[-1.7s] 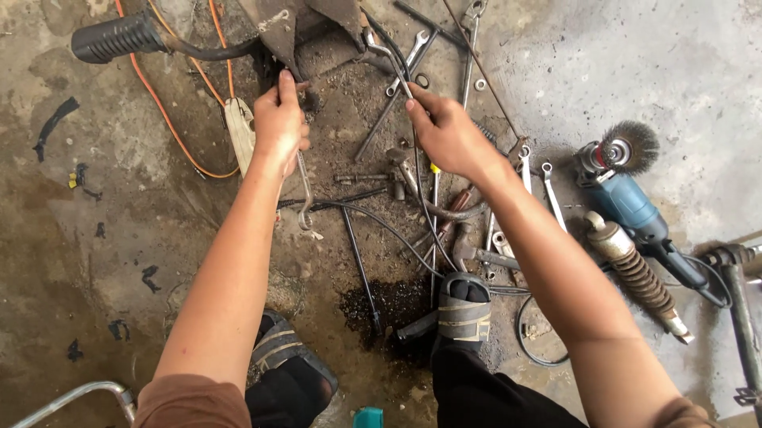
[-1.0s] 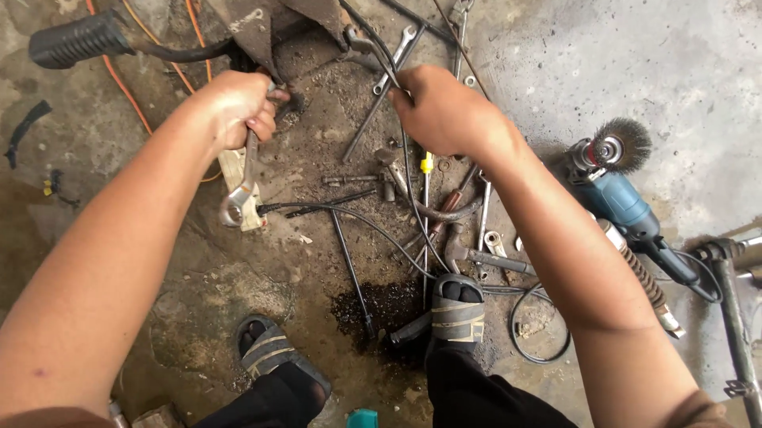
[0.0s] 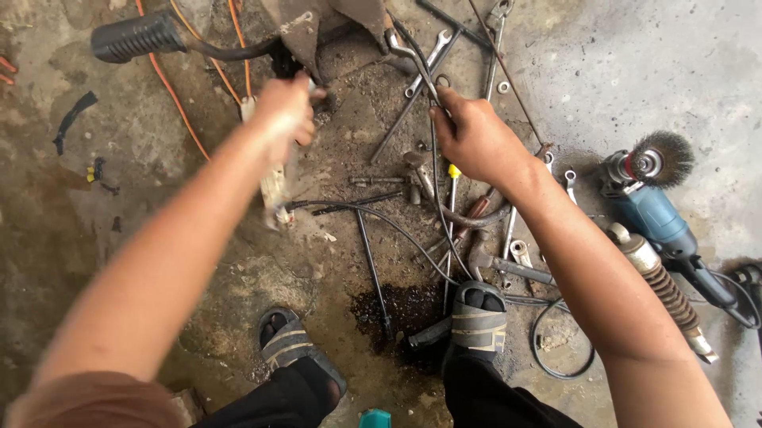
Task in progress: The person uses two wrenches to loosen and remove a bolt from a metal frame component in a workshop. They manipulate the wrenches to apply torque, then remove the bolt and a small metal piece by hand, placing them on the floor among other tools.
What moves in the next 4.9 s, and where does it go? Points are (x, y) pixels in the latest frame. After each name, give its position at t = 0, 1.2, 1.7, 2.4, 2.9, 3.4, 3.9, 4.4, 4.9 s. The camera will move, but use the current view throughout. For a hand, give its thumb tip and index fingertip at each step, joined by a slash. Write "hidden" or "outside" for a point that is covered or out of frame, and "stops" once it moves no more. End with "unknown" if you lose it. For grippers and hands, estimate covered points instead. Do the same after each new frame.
silver offset ring wrench: (289, 152) (318, 132) (315, 165) (308, 160) (315, 167) (312, 132) (361, 213) (309, 133) (312, 133)
left hand: (306, 77)/(323, 98) (317, 89)/(310, 64) (310, 77)/(324, 92) (308, 74)/(327, 94) (298, 100)/(309, 102) (312, 91)/(303, 63) (390, 138)/(396, 150) (306, 87)/(303, 66) (315, 90)/(297, 61)

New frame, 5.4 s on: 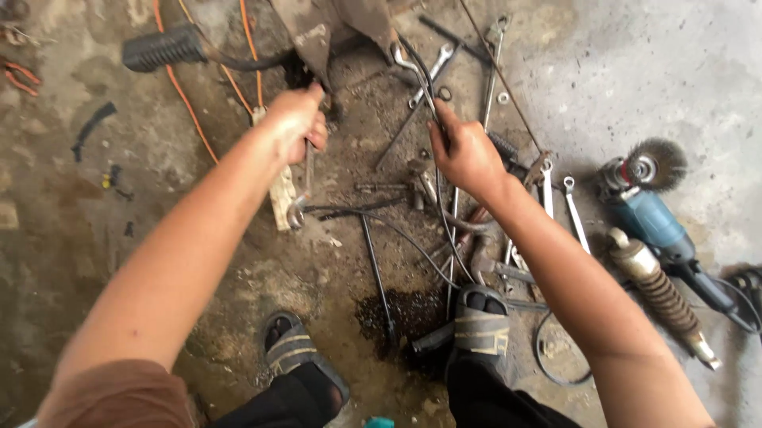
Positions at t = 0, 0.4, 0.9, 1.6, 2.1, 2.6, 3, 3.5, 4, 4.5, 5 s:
silver offset ring wrench: (308, 160) (326, 140) (332, 152) (306, 159) (323, 137) (312, 153) (328, 182) (318, 139) (322, 140) (324, 142) (304, 160)
left hand: (318, 83)/(326, 98) (320, 101)/(309, 78) (325, 91)/(320, 82) (301, 99)/(308, 93) (326, 104)/(317, 81) (323, 90)/(326, 102) (325, 136)/(323, 126) (318, 102)/(311, 76) (324, 106)/(311, 77) (330, 100)/(316, 74) (318, 97)/(324, 114)

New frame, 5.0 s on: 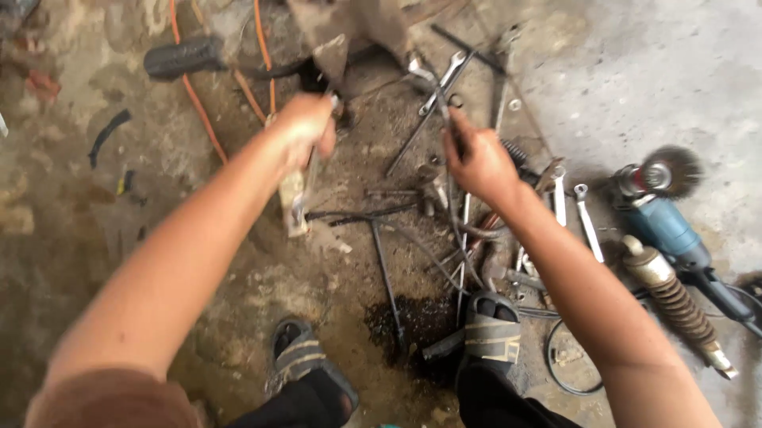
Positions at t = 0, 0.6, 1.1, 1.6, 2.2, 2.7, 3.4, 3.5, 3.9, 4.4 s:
silver offset ring wrench: (313, 164) (328, 145) (333, 140) (313, 153) (311, 158) (341, 151) (340, 148) (340, 147) (314, 149) (330, 149)
left hand: (327, 101)/(334, 118) (331, 104)/(325, 82) (338, 105)/(328, 79) (334, 98)/(338, 108) (310, 102)/(322, 107) (328, 112)/(323, 95) (338, 113)/(323, 86) (340, 112)/(324, 85) (336, 98)/(337, 100) (334, 120)/(325, 95)

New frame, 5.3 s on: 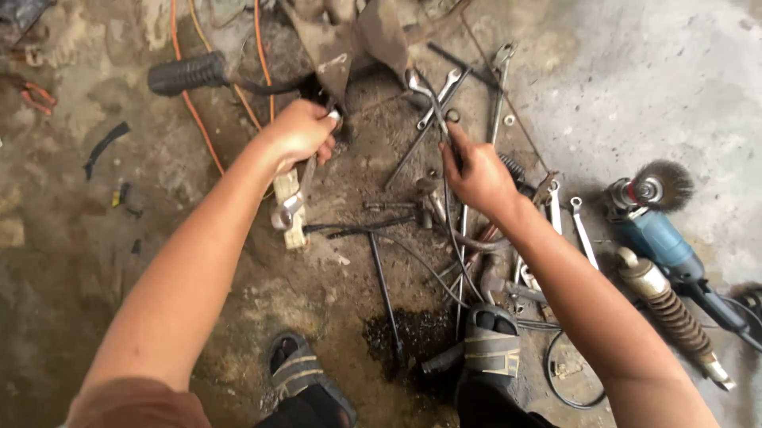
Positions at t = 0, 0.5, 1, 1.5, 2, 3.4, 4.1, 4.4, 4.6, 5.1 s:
silver offset ring wrench: (310, 170) (305, 196) (330, 157) (341, 179) (328, 187) (319, 187) (332, 157) (346, 167) (308, 159) (327, 157)
left hand: (335, 118)/(332, 120) (315, 145)/(314, 135) (334, 119)/(336, 121) (340, 121)/(345, 134) (326, 143)/(331, 134) (327, 129)/(327, 127) (333, 119)/(327, 99) (342, 120)/(343, 125) (335, 112)/(338, 124) (337, 129)/(336, 115)

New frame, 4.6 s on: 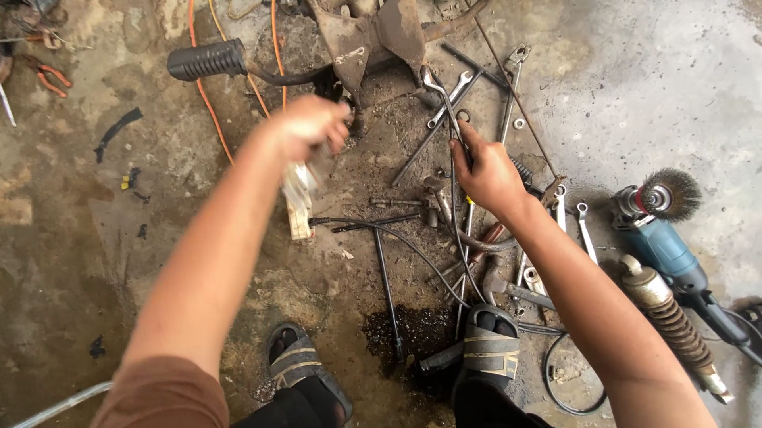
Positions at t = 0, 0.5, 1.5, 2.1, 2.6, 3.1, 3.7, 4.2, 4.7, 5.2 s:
silver offset ring wrench: (319, 155) (338, 153) (328, 162) (339, 155) (352, 167) (319, 162) (333, 154) (343, 155) (324, 155) (340, 171)
left hand: (347, 109)/(350, 120) (349, 125)/(348, 112) (343, 111)/(349, 112) (347, 119)/(346, 110) (351, 119)/(354, 110) (341, 117)/(338, 113) (342, 120)/(338, 105) (353, 124)/(339, 105) (348, 115)/(348, 124) (344, 129)/(339, 118)

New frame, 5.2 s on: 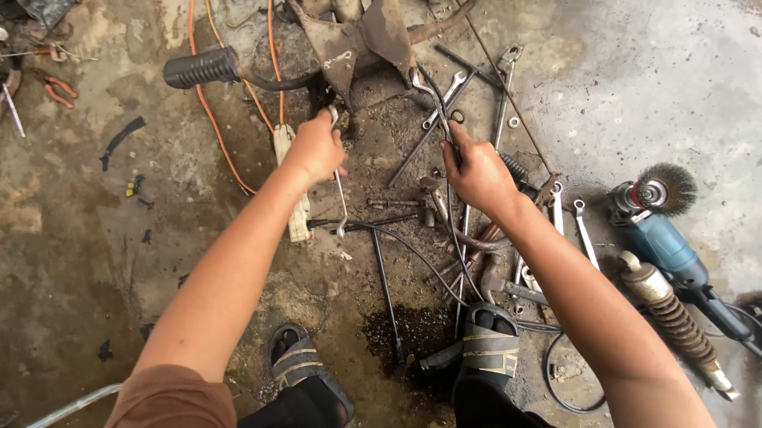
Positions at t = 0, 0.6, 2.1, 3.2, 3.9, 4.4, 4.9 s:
silver offset ring wrench: (336, 174) (333, 158) (337, 182) (338, 156) (328, 159) (336, 154) (311, 163)
left hand: (339, 133)/(334, 122) (342, 122)/(327, 103) (340, 127)/(336, 123) (350, 128)/(336, 108) (343, 125)/(333, 113) (347, 123)/(333, 103) (333, 123)/(344, 129)
right hand: (443, 149)/(445, 128) (440, 150)/(443, 127) (444, 147)/(446, 127) (443, 150)/(444, 128) (445, 147)/(446, 126) (442, 148)/(444, 126) (435, 162)/(436, 95)

